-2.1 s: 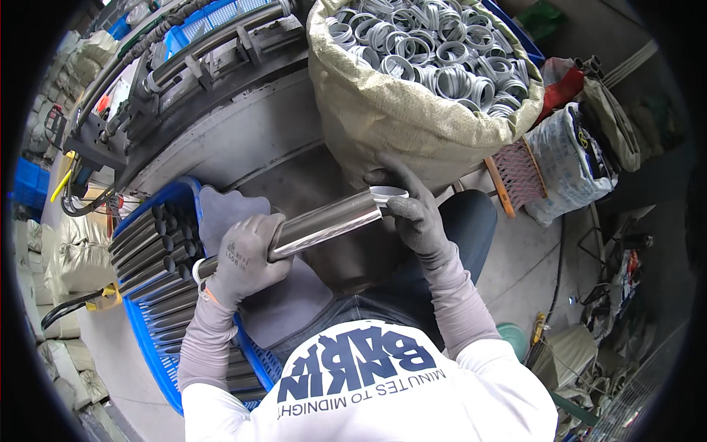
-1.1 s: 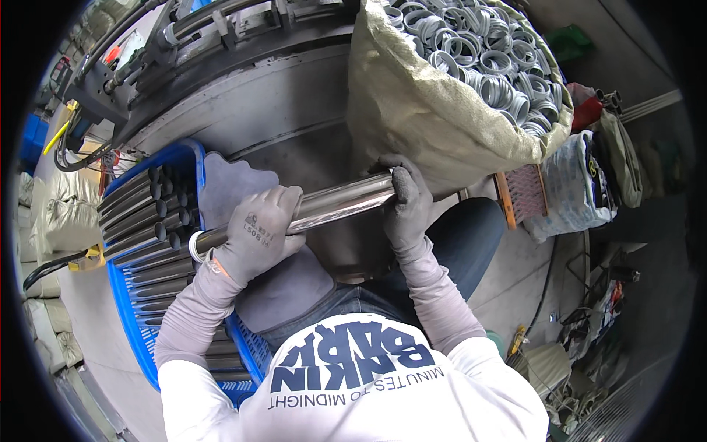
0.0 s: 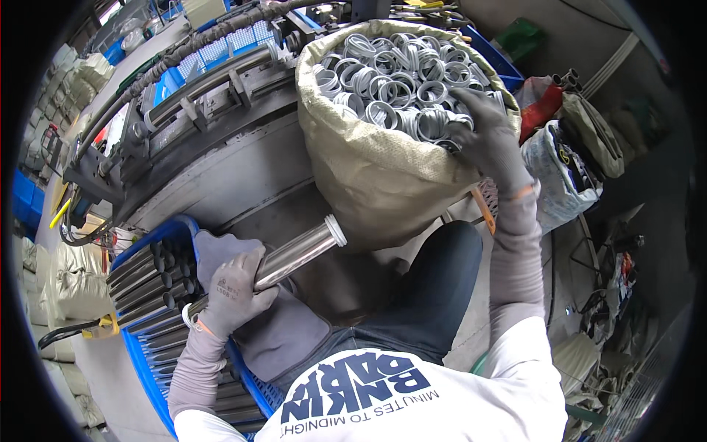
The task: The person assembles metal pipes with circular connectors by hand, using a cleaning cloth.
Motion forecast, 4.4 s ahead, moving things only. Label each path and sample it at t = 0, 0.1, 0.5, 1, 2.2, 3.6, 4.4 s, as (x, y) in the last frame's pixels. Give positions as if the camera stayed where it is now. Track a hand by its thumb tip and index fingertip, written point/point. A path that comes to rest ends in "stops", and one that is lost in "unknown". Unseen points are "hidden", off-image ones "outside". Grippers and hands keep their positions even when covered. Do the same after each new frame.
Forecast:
shiny steel pipe: (265, 273) (266, 275) (228, 230) (201, 72) (200, 92) stops
shiny steel pipe: hidden hidden hidden hidden (147, 312) (264, 287) (266, 283)
gray threaded ring connector: (336, 231) (338, 236) (314, 195) (282, 39) (268, 54) stops
gray threaded ring connector: (189, 316) (188, 317) (153, 266) (124, 123) hidden hidden hidden
gray threaded ring connector: hidden (428, 124) (462, 123) (331, 260) (362, 235) (352, 250) (337, 242)
left hand: (272, 293)/(261, 252) (271, 295)/(263, 254) (230, 248)/(227, 209) (201, 75)/(205, 54) (164, 324)/(152, 302) (285, 287)/(279, 266) (296, 281)/(290, 258)
right hand: (458, 123)/(454, 90) (436, 129)/(424, 96) (455, 124)/(455, 115) (342, 269)/(333, 253) (370, 204)/(335, 220) (362, 219)/(326, 239) (339, 228)/(318, 225)

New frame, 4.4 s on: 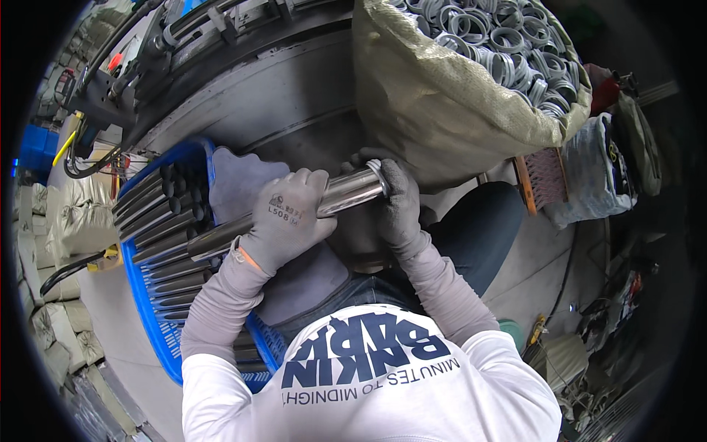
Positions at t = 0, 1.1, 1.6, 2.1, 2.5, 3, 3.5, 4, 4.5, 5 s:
shiny steel pipe: (287, 214) (260, 191) (297, 179) (286, 194) (300, 204) (296, 200) (288, 209) (283, 203) (283, 201) (286, 207)
gray threaded ring connector: (379, 178) (387, 179) (200, 240) (202, 243) (203, 239) (202, 237) (198, 248) (195, 247) (198, 245) (200, 242)
gray threaded ring connector: hidden hidden hidden (455, 118) (406, 168) (397, 168) (375, 210) hidden hidden hidden
gray threaded ring connector: hidden hidden hidden hidden hidden hidden hidden hidden (485, 64) (445, 147)
left hand: (323, 215)/(321, 188) (216, 194)/(224, 134) (296, 198)/(283, 154) (301, 202)/(291, 176) (310, 211)/(301, 186) (310, 210)/(302, 184) (290, 224)/(284, 194) (285, 221)/(279, 187) (285, 217)/(279, 185) (278, 223)/(274, 188)
right hand: (384, 162)/(360, 155) (381, 166)/(372, 153) (499, 50)/(497, 38) (460, 137)/(467, 81) (412, 152)/(385, 140) (402, 148)/(387, 139) (466, 126)/(475, 86) (511, 101)/(525, 72) (492, 78)/(484, 43) (426, 143)/(427, 110)

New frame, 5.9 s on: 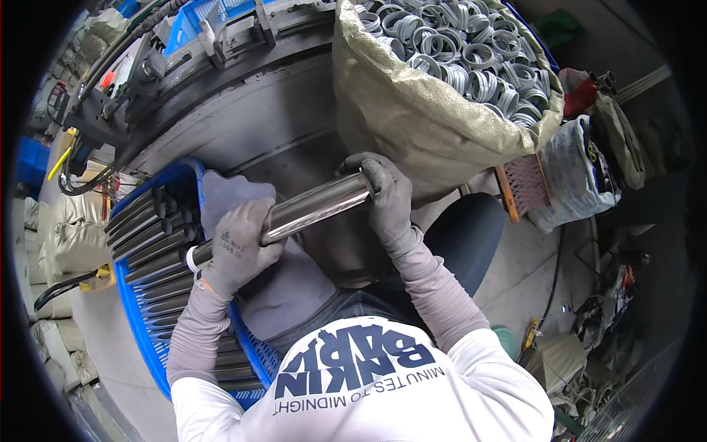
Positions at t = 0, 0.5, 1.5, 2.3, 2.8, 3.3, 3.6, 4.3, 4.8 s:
shiny steel pipe: (278, 222) (189, 51) (229, 9) (221, 17) (211, 26) stops
shiny steel pipe: hidden hidden hidden hidden (173, 234) (248, 233) (239, 236) (268, 230) (267, 231)
gray threaded ring connector: (192, 259) (125, 139) (159, 65) (160, 62) (162, 59) hidden hidden hidden hidden
gray threaded ring connector: (368, 185) (320, 16) outside outside outside hidden hidden hidden hidden
gray threaded ring connector: hidden hidden hidden hidden hidden (421, 65) (443, 78) (356, 204) (353, 196)
left hand: (279, 237)/(273, 203) (215, 78)/(211, 49) (236, 36)/(235, 9) (164, 269)/(161, 247) (183, 248)/(169, 228) (277, 231)/(270, 190) (268, 234)/(258, 206) (298, 231)/(296, 200) (300, 231)/(298, 200)
right hand: (367, 163)/(350, 161) (377, 186)/(366, 177) (369, 209)/(368, 198) (381, 219)/(380, 205) (441, 69)/(442, 38) (415, 72)/(427, 58) (447, 98)/(443, 37) (356, 199)/(342, 180) (358, 189)/(352, 164)

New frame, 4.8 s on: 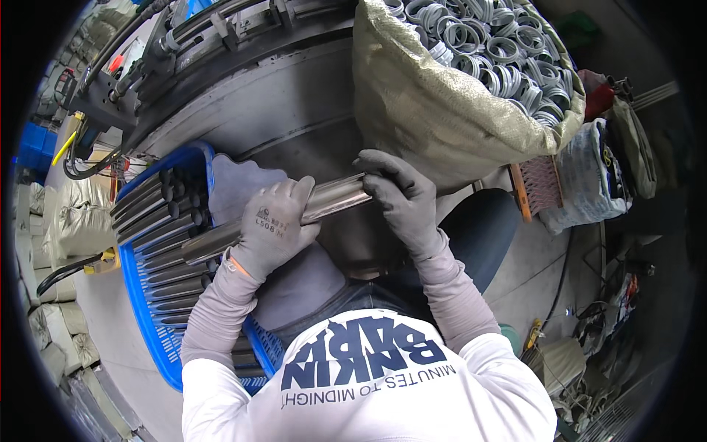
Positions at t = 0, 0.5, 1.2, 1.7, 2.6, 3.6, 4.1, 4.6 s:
shiny steel pipe: (276, 219) (275, 217) (275, 220) (278, 222) (262, 193) (294, 207) (301, 214) (289, 215)
gray threaded ring connector: (368, 186) (369, 173) (368, 186) (368, 191) (400, 193) (199, 248) stops
gray threaded ring connector: hidden hidden hidden hidden hidden (434, 182) (399, 186) (388, 184)
left hand: (310, 220)/(310, 187) (311, 215)/(303, 184) (312, 220)/(307, 188) (311, 225)/(310, 186) (229, 228)/(250, 157) (307, 218)/(301, 186) (318, 221)/(316, 191) (315, 225)/(307, 196)
right hand: (373, 178)/(367, 153) (358, 193)/(340, 170) (351, 182)/(347, 165) (370, 167)/(350, 164) (377, 187)/(380, 165) (429, 168)/(415, 151) (401, 170)/(382, 163) (390, 167)/(379, 164)

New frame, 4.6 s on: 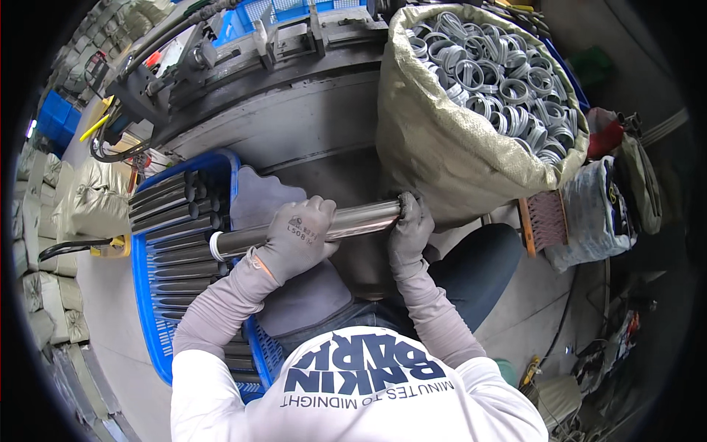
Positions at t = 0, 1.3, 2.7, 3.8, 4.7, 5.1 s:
shiny steel pipe: (307, 229) (301, 207) hidden hidden (280, 27) (280, 27)
gray threaded ring connector: (401, 210) (369, 190) hidden hidden hidden hidden
left hand: (330, 241)/(326, 214) (294, 235)/(312, 187) (281, 149)/(286, 121) (270, 311)/(267, 300) (335, 298)/(332, 291) (319, 277)/(318, 270)
right hand: (405, 195)/(395, 191) (368, 225)/(378, 159) (401, 247)/(397, 232) (377, 247)/(369, 241) (414, 245)/(406, 237) (420, 241)/(419, 237)

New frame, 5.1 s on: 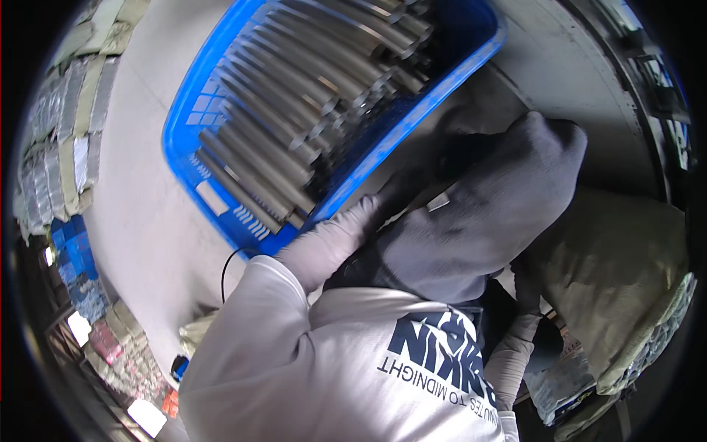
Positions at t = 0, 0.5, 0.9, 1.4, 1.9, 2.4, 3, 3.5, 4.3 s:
shiny steel pipe: hidden hidden hidden hidden hidden hidden hidden outside (537, 195)
gray threaded ring connector: hidden (255, 174) (514, 310) (560, 308) (550, 288) (547, 301) (549, 321) (570, 292) (562, 273)
left hand: (416, 189)/(419, 180) (244, 229)/(260, 194) (477, 339)/(510, 317) (225, 162)/(229, 144) (302, 324)/(312, 307) (261, 168)/(268, 156) outside (328, 6)/outside (518, 198)/(586, 180)
right hand: (512, 263)/(512, 256) (541, 248)/(546, 231) (472, 316)/(521, 261) (561, 313)/(575, 273) (546, 295)/(559, 258) (539, 306)/(551, 277) (559, 323)/(558, 292) (591, 293)/(587, 269) (588, 275)/(575, 255)

